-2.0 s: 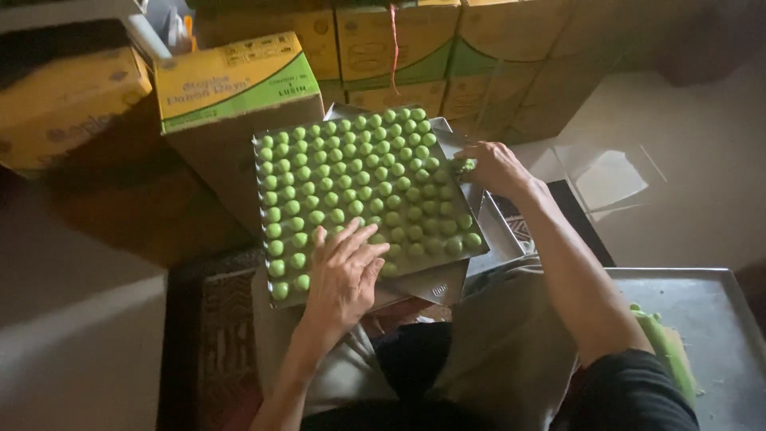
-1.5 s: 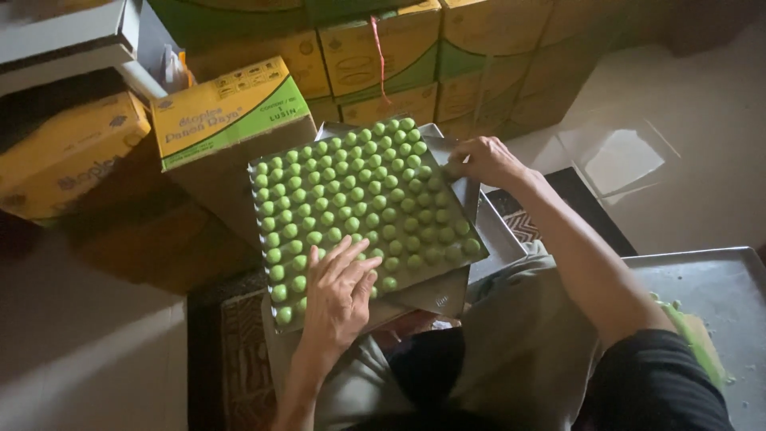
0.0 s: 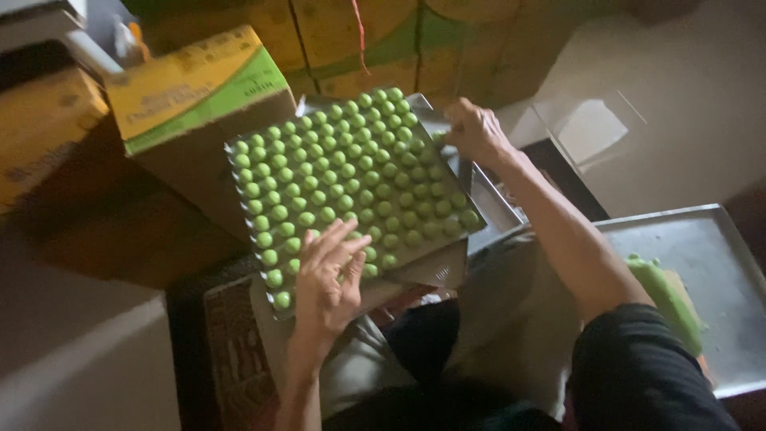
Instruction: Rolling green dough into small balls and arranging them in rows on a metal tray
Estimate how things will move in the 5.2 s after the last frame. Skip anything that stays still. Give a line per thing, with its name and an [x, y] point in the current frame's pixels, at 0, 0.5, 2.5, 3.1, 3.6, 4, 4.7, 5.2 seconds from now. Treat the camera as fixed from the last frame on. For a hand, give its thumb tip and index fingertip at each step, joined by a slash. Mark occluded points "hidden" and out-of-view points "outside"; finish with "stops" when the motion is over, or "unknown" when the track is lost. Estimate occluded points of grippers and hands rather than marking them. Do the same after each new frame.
small green dough ball: hidden [411, 138] hidden hidden hidden hidden [353, 225] [368, 219]
left hand: [364, 253]/[371, 239] [356, 219]/[345, 183] [361, 215]/[372, 175] [275, 201]/[316, 154] [291, 199]/[338, 165] [279, 193]/[337, 178] [307, 203]/[350, 173] [347, 217]/[369, 217]
right hand: [447, 135]/[447, 118] [413, 142]/[407, 128] [352, 262]/[325, 226] [360, 275]/[331, 231] [356, 282]/[328, 249] [361, 261]/[342, 242] [354, 240]/[335, 214] [361, 242]/[355, 210]

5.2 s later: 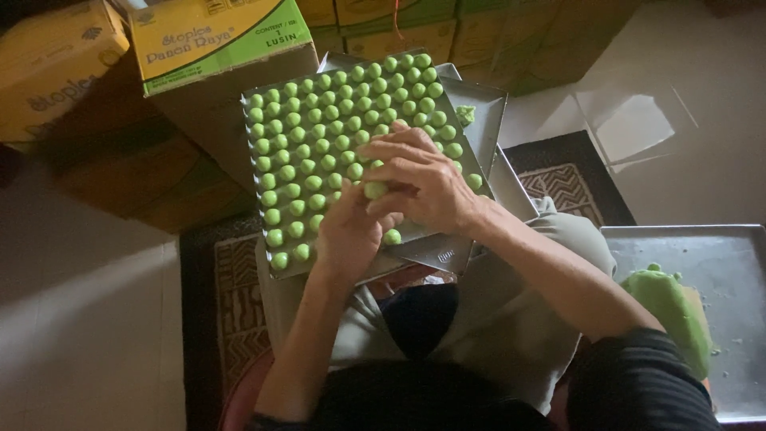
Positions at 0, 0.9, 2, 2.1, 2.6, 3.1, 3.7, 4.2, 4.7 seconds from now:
small green dough ball: [375, 189] hidden [377, 197] [381, 199] [393, 187] hidden hidden [407, 171] [426, 177]
left hand: [354, 184]/[377, 188] [289, 176]/[330, 143] [360, 181]/[391, 186] [364, 182]/[396, 186] [386, 182]/[407, 183] [348, 169]/[395, 144] [328, 152]/[378, 162] [372, 157]/[413, 138] [407, 176]/[429, 163]
right hand: [364, 213]/[361, 178] [354, 282]/[320, 236] [365, 219]/[360, 181] [367, 223]/[362, 183] [385, 222]/[377, 172] [390, 239]/[375, 208] [417, 233]/[390, 213] [409, 181]/[403, 160] [420, 195]/[413, 164]

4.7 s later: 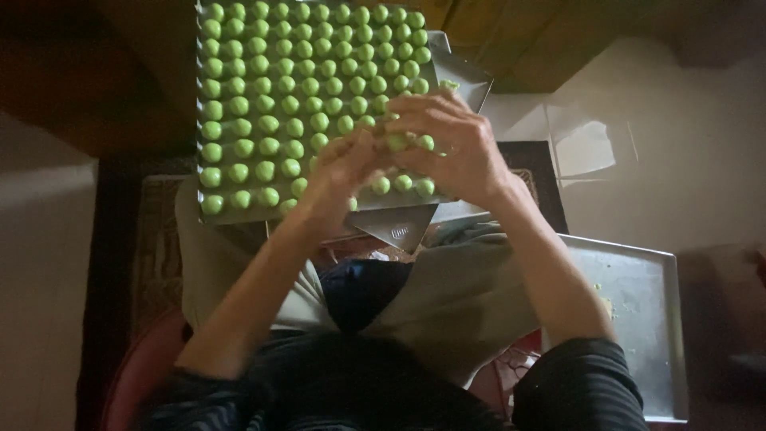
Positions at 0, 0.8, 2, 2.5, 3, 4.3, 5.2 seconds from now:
small green dough ball: [396, 141] [404, 155] hidden [402, 162] [402, 162] hidden hidden
left hand: [377, 134]/[403, 126] [382, 195]/[377, 169] [376, 201]/[370, 191] [339, 193]/[353, 166] [349, 195]/[374, 153] [345, 196]/[367, 186] [347, 194]/[367, 176]
right hand: [387, 160]/[386, 123] [404, 164]/[394, 142] [378, 182]/[374, 173] [396, 141]/[390, 136] [371, 147]/[376, 133] [374, 155]/[368, 144] [405, 163]/[395, 155]

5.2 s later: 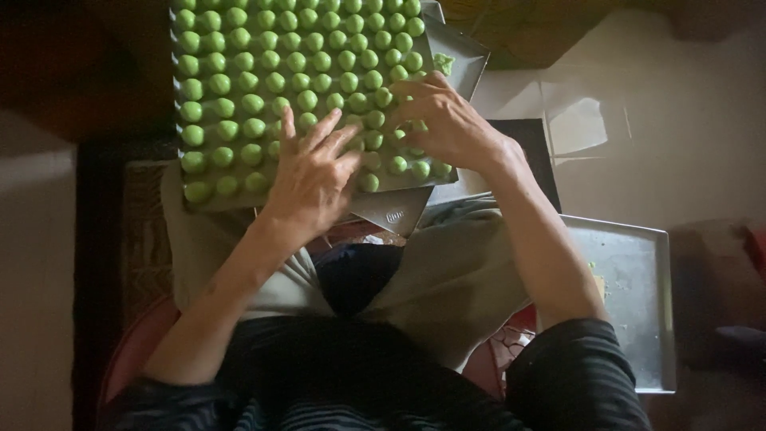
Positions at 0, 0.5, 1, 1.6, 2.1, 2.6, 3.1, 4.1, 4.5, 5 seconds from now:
rough lump of green dough: [443, 63] [443, 63] [443, 63] [444, 63] [453, 42] [430, 52] [423, 57] [453, 66] hidden hidden
left hand: [340, 178]/[360, 158] [351, 170]/[355, 162] [355, 167]/[359, 160] [354, 161]/[369, 150] [399, 87]/[406, 46] [424, 54]/[424, 34] [422, 62]/[422, 48] [399, 63]/[403, 35] [397, 52]/[408, 44] [390, 54]/[409, 58]
right hand: [400, 144]/[390, 135] [391, 185]/[389, 170] [402, 174]/[396, 160] [436, 71]/[437, 58] [450, 59]/[452, 29] [422, 72]/[425, 37] [424, 68]/[421, 44] [446, 61]/[444, 58] [425, 54]/[422, 28] [406, 70]/[403, 53]

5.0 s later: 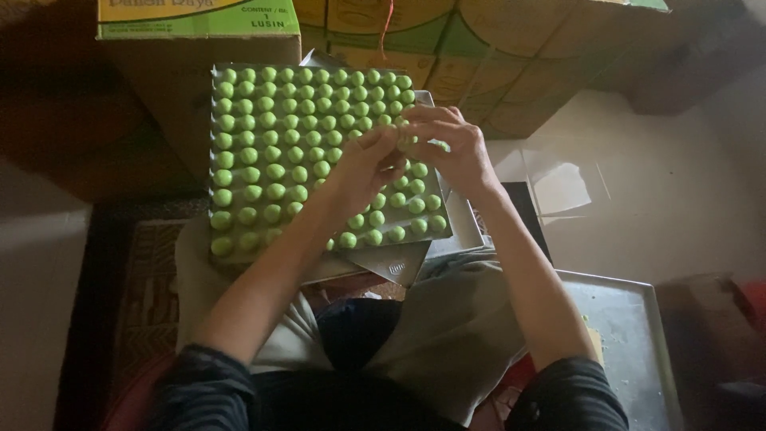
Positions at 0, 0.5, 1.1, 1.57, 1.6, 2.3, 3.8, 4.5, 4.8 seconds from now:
small green dough ball: [405, 140] hidden hidden hidden hidden [389, 145] hidden [350, 176] [345, 182]
left hand: [392, 132]/[407, 136] [392, 131]/[422, 134] [396, 134]/[416, 138] [410, 144]/[415, 147] [406, 144]/[413, 142] [382, 140]/[392, 130] [315, 111]/[374, 104] [304, 111]/[360, 104] [301, 111]/[358, 104]
right hand: [406, 146]/[403, 134] [399, 148]/[396, 137] [397, 158]/[396, 138] [438, 111]/[430, 106] [439, 111]/[435, 105] [442, 136]/[442, 123] [362, 198]/[341, 156] [373, 199]/[350, 174] [381, 196]/[351, 176]

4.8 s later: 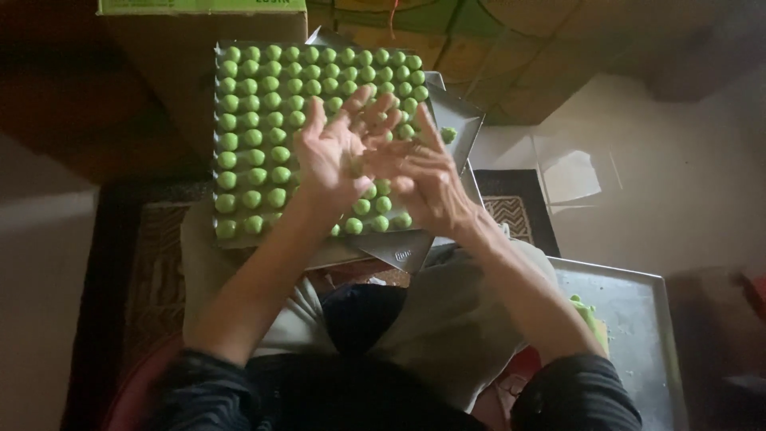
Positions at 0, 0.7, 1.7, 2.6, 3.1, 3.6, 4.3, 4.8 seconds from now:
small green dough ball: [354, 165] [393, 149] [375, 162] [368, 160] [388, 161] [424, 142] [401, 200] [404, 199]
left hand: [310, 90]/[369, 83] [377, 129]/[406, 142] [344, 116]/[397, 117] [323, 111]/[383, 118] [378, 143]/[404, 155] [364, 143]/[390, 129] [328, 166]/[348, 150] [327, 169]/[344, 153]
right hand: [392, 180]/[360, 159] [381, 166]/[387, 128] [360, 182]/[361, 151] [362, 182]/[356, 138] [375, 178]/[380, 146] [413, 161]/[415, 134] [400, 205]/[404, 203] [425, 181]/[414, 190]

